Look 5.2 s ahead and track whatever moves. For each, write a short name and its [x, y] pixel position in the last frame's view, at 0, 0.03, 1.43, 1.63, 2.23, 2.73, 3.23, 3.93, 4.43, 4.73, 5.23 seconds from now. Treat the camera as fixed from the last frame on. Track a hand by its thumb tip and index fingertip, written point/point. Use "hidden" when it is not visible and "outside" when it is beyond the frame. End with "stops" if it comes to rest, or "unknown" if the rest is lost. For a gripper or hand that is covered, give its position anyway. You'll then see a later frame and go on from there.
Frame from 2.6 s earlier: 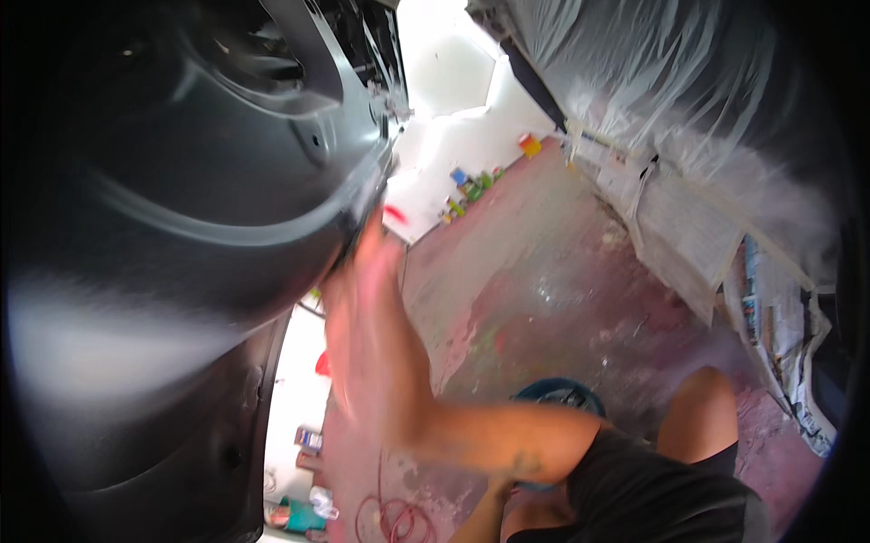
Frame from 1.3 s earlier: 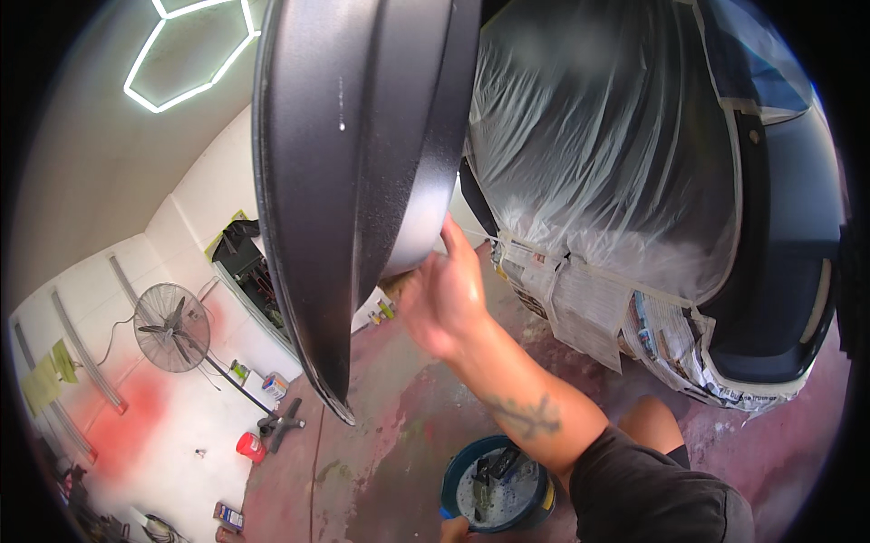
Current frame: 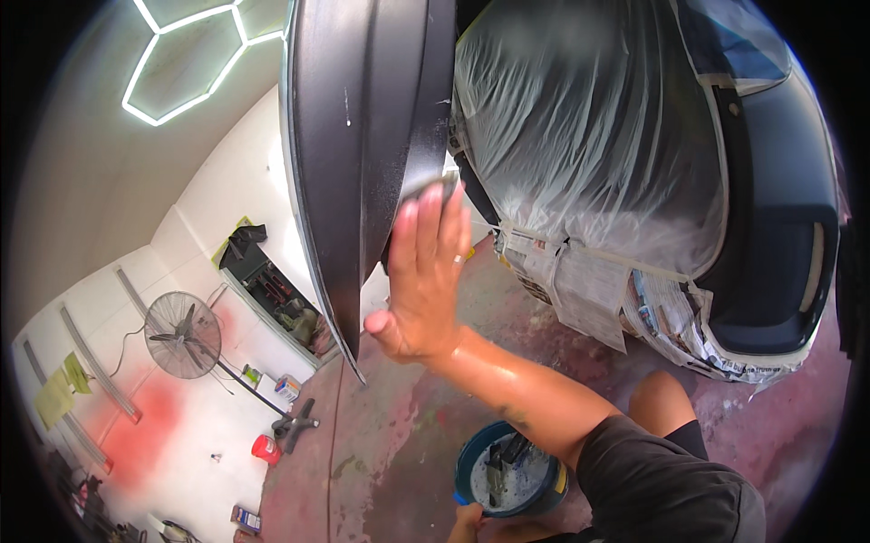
dark sandpaper piece: [435, 193] [426, 140] [366, 103] [388, 209] [381, 247] [396, 114] [394, 256] [401, 257] [434, 105] [427, 174] [423, 231]
right hand: [351, 315]/[397, 177] [348, 302]/[402, 153] [336, 315]/[368, 118] [368, 387]/[377, 210] [354, 386]/[383, 234] [352, 353]/[398, 148] [371, 358]/[407, 239] [380, 345]/[417, 226] [356, 289]/[401, 122] [361, 210]/[400, 65] [410, 267]/[391, 247]

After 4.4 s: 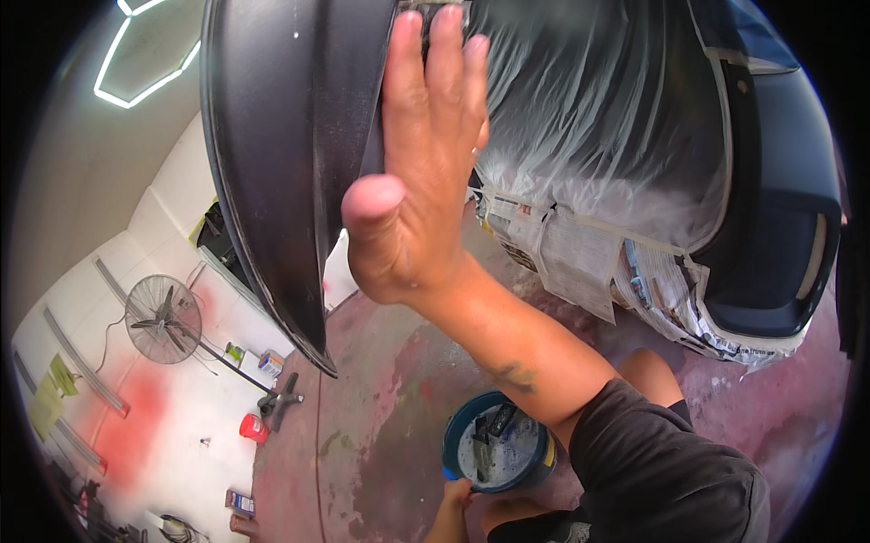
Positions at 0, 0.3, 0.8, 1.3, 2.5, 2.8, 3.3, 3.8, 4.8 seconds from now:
dark sandpaper piece: [432, 20] [419, 114] [412, 188] [500, 428] [495, 436] [464, 425] [307, 348] [292, 311] [282, 292]
left hand: [470, 486]/[471, 484] [474, 481]/[475, 479] [473, 483]/[474, 482] [470, 486]/[469, 486] [469, 494]/[470, 499] [490, 506]/[492, 514] [501, 505]/[497, 506] [503, 509]/[500, 513] [499, 508]/[498, 513]
right hand: [325, 256]/[389, 50] [328, 145]/outside [397, 229]/[374, 205] [515, 448]/[512, 445] [490, 437]/[498, 432] [465, 438]/[459, 416] [298, 356]/[302, 262] [289, 324]/[291, 260] [288, 295]/[296, 234]

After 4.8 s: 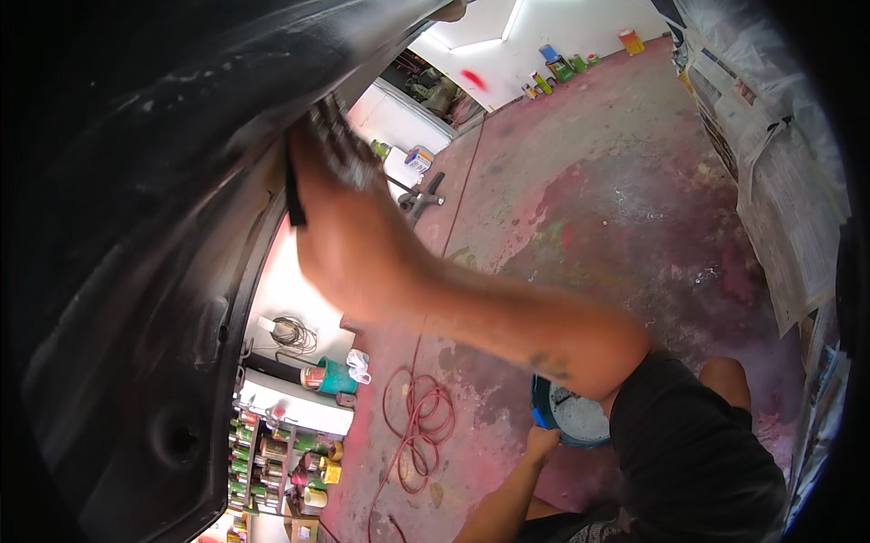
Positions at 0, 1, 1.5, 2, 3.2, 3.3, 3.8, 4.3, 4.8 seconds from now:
dark sandpaper piece: [295, 190] [533, 388] [599, 367] [594, 380] [583, 389] [577, 394] [572, 405] [565, 354] outside
blue microfiber cloth: hidden hidden hidden hidden [601, 375] [597, 375] [596, 391] [595, 406] [595, 406]
left hand: [559, 428]/[555, 433] [559, 429]/[557, 434] [565, 426]/[562, 432] [569, 411]/[535, 387] [589, 395]/[586, 382] [583, 399]/[581, 384] [563, 411]/[570, 404] [553, 421]/[531, 392] [552, 428]/[538, 400]
right hand: [317, 184]/[311, 89] [542, 380]/[536, 370] [585, 392]/[590, 367] [602, 403]/[601, 388] [591, 393]/[586, 384] [589, 400]/[583, 389] [570, 424]/[574, 408] [572, 352]/[571, 349] [399, 57]/outside

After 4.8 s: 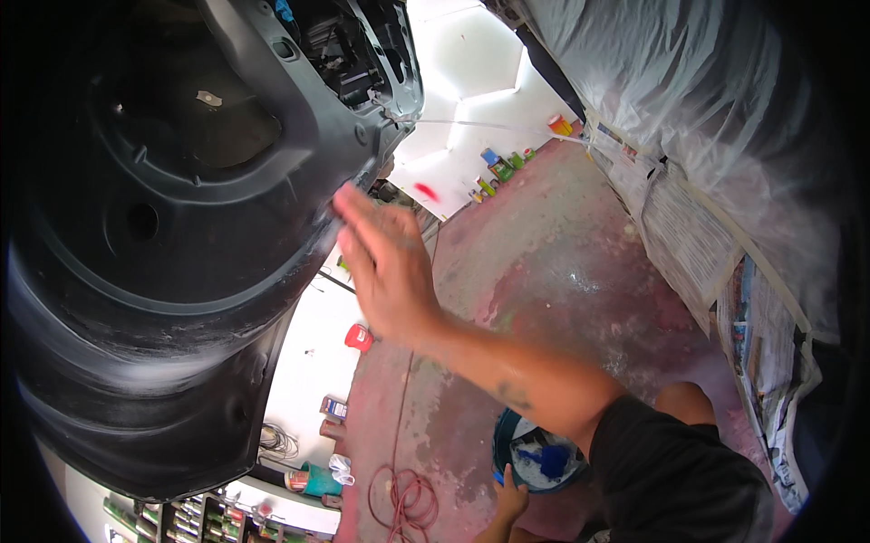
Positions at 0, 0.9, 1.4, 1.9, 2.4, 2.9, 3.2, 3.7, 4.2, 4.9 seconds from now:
dark sandpaper piece: [340, 206] [286, 231] [351, 180] [294, 280] [367, 212] [278, 361] [240, 367] [308, 375] [547, 409] hidden
blue microfiber cloth: [551, 459] [551, 459] [551, 459] [551, 459] [551, 459] [551, 459] [551, 459] [551, 459] [554, 452] [510, 436]
left hand: [523, 487]/[505, 466] [522, 486]/[506, 463] [527, 485]/[508, 461] [529, 483]/[508, 459] [531, 482]/[510, 458] [534, 475]/[512, 453] [537, 474]/[513, 452] [533, 471]/[506, 451] [559, 472]/[559, 446] [481, 416]/[492, 422]
right hand: [339, 244]/[340, 204] [312, 254]/[298, 202] [370, 194]/[369, 171] [323, 332]/[311, 249] [353, 246]/[376, 192] [287, 377]/[272, 313] [249, 385]/[211, 326] [326, 392]/[304, 338] [551, 422]/[552, 395] [550, 451]/[542, 437]

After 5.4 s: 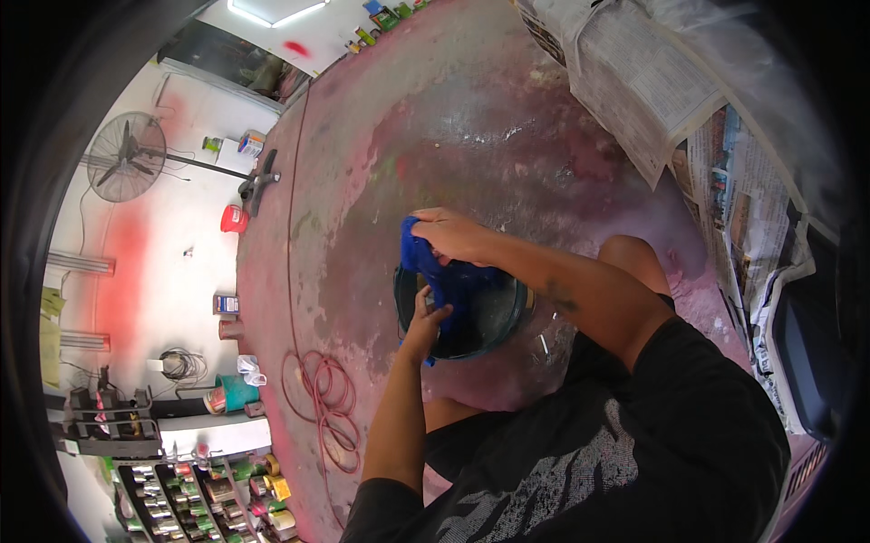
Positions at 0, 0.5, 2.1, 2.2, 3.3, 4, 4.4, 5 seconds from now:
blue microfiber cloth: [440, 269] [375, 285] [405, 282] [405, 281] [440, 287] [425, 268] [414, 268] [406, 289]
left hand: [450, 306]/[433, 286] [456, 291]/[440, 272] [366, 277]/[372, 261] [362, 276]/[372, 261] [428, 298]/[409, 294] [347, 321]/[338, 306] [356, 298]/[353, 289] [354, 311]/[370, 307]
right hand: [414, 232]/[405, 236] [323, 256]/[320, 270] [439, 291]/[435, 279] [443, 286]/[437, 278] [415, 252]/[441, 241] [447, 201]/[448, 192] [390, 200]/[389, 189] [348, 285]/[354, 257]

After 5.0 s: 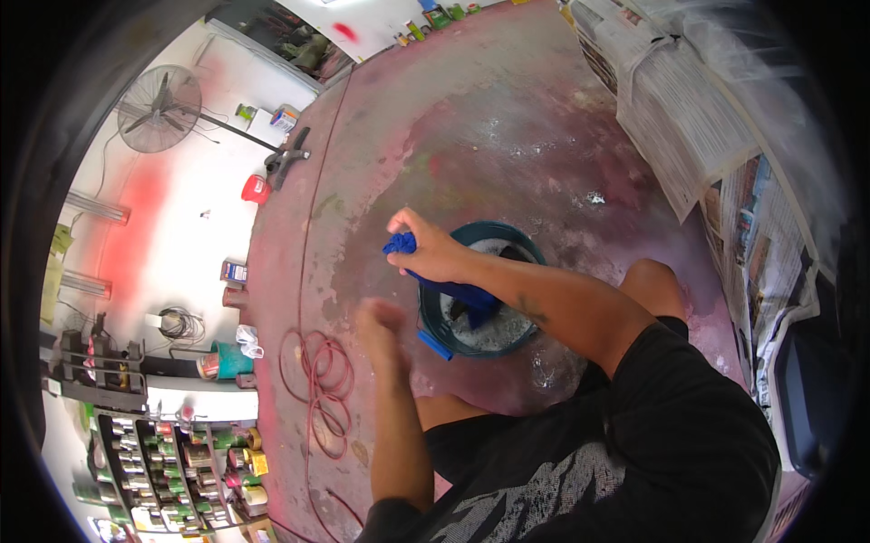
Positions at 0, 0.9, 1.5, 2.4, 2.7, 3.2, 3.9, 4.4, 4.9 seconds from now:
blue microfiber cloth: [442, 278] [457, 274] [475, 305] [463, 292] [463, 301] [465, 303] [456, 306] [450, 307] [382, 315]
left hand: [381, 295]/[396, 293] [417, 273]/[432, 251] [450, 292]/[468, 288] [431, 275]/[441, 278] [460, 277]/[458, 291] [488, 289]/[469, 293] [504, 296]/[503, 268] [479, 335]/[489, 319] [368, 279]/[363, 300]
right hand: [383, 266]/[392, 240] [450, 279]/[449, 259] [462, 359]/[448, 347] [477, 259]/[478, 259] [455, 268]/[443, 290] [426, 294]/[426, 301] [420, 310]/[420, 305] [415, 298]/[423, 295] [464, 259]/[468, 245]

